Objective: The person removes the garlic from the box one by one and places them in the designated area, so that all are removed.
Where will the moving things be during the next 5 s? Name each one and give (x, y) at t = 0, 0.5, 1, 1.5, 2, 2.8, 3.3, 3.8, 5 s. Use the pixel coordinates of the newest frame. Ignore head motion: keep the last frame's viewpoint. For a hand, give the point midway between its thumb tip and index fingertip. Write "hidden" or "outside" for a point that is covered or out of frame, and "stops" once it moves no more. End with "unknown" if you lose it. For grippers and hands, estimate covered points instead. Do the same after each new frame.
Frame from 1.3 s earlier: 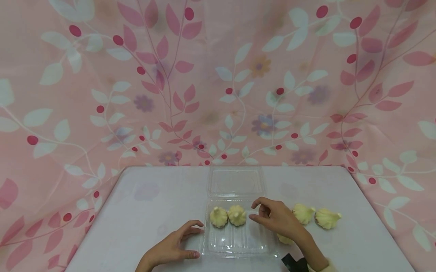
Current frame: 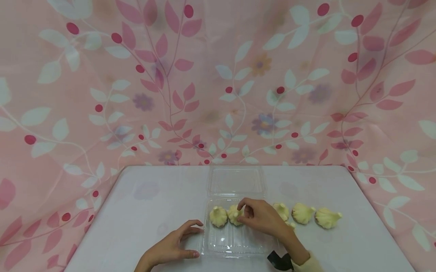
garlic bulb: (236, 215) (236, 215) (236, 215) (236, 218) (238, 221) (246, 219) (253, 216) (261, 214) (280, 214)
right hand: (237, 217) (236, 218) (235, 217) (236, 216) (239, 215) (248, 213) (256, 210) (265, 209) (286, 209)

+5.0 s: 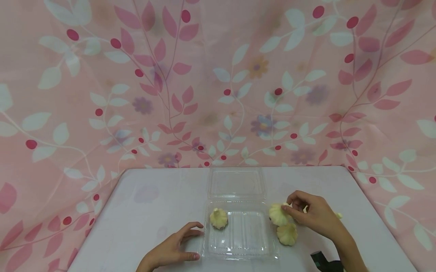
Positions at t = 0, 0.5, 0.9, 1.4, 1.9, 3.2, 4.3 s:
garlic bulb: (279, 215) (285, 217) (292, 218) (297, 218) (303, 220) (313, 232) (309, 237)
right hand: (285, 209) (290, 211) (297, 212) (304, 213) (311, 214) (319, 224) (313, 228)

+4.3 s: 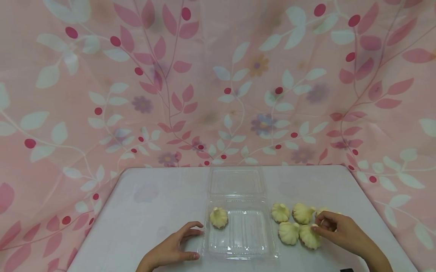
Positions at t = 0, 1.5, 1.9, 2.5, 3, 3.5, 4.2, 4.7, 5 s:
right hand: (314, 228) (313, 229) (314, 229) (316, 233) (315, 233) (314, 228) (296, 220) (281, 216) (273, 215)

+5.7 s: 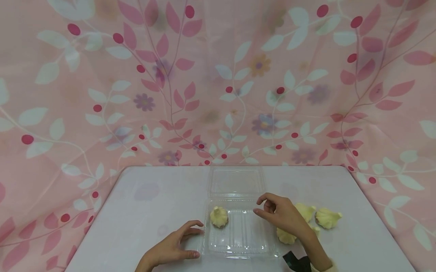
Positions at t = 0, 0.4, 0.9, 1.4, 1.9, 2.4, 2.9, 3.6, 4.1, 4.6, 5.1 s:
garlic bulb: (219, 217) (219, 217) (219, 217) (219, 217) (219, 217) (219, 217) (219, 217) (219, 218) (222, 218) (227, 215) (235, 210)
right hand: (255, 210) (246, 209) (237, 208) (230, 207) (223, 208) (219, 208) (216, 210) (217, 213) (220, 212) (228, 209) (236, 205)

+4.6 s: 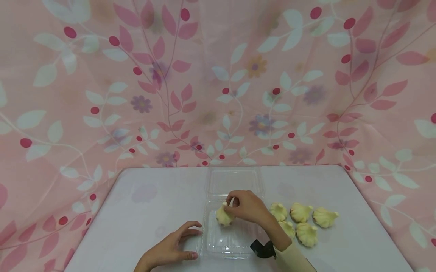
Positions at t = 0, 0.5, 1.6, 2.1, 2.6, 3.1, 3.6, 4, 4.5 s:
garlic bulb: (225, 215) (232, 210) (259, 206) (272, 204) (284, 204) (295, 206) (303, 209) (312, 210) (322, 215)
right hand: (225, 209) (233, 205) (261, 202) (276, 200) (291, 200) (302, 201) (311, 202) (320, 204) (330, 208)

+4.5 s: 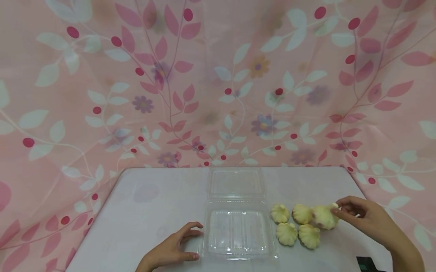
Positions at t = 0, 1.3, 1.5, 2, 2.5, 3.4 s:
garlic bulb: (325, 217) (332, 231) (332, 233) (333, 236) stops
right hand: (333, 210) (340, 224) (339, 225) (339, 228) (337, 231) (338, 233)

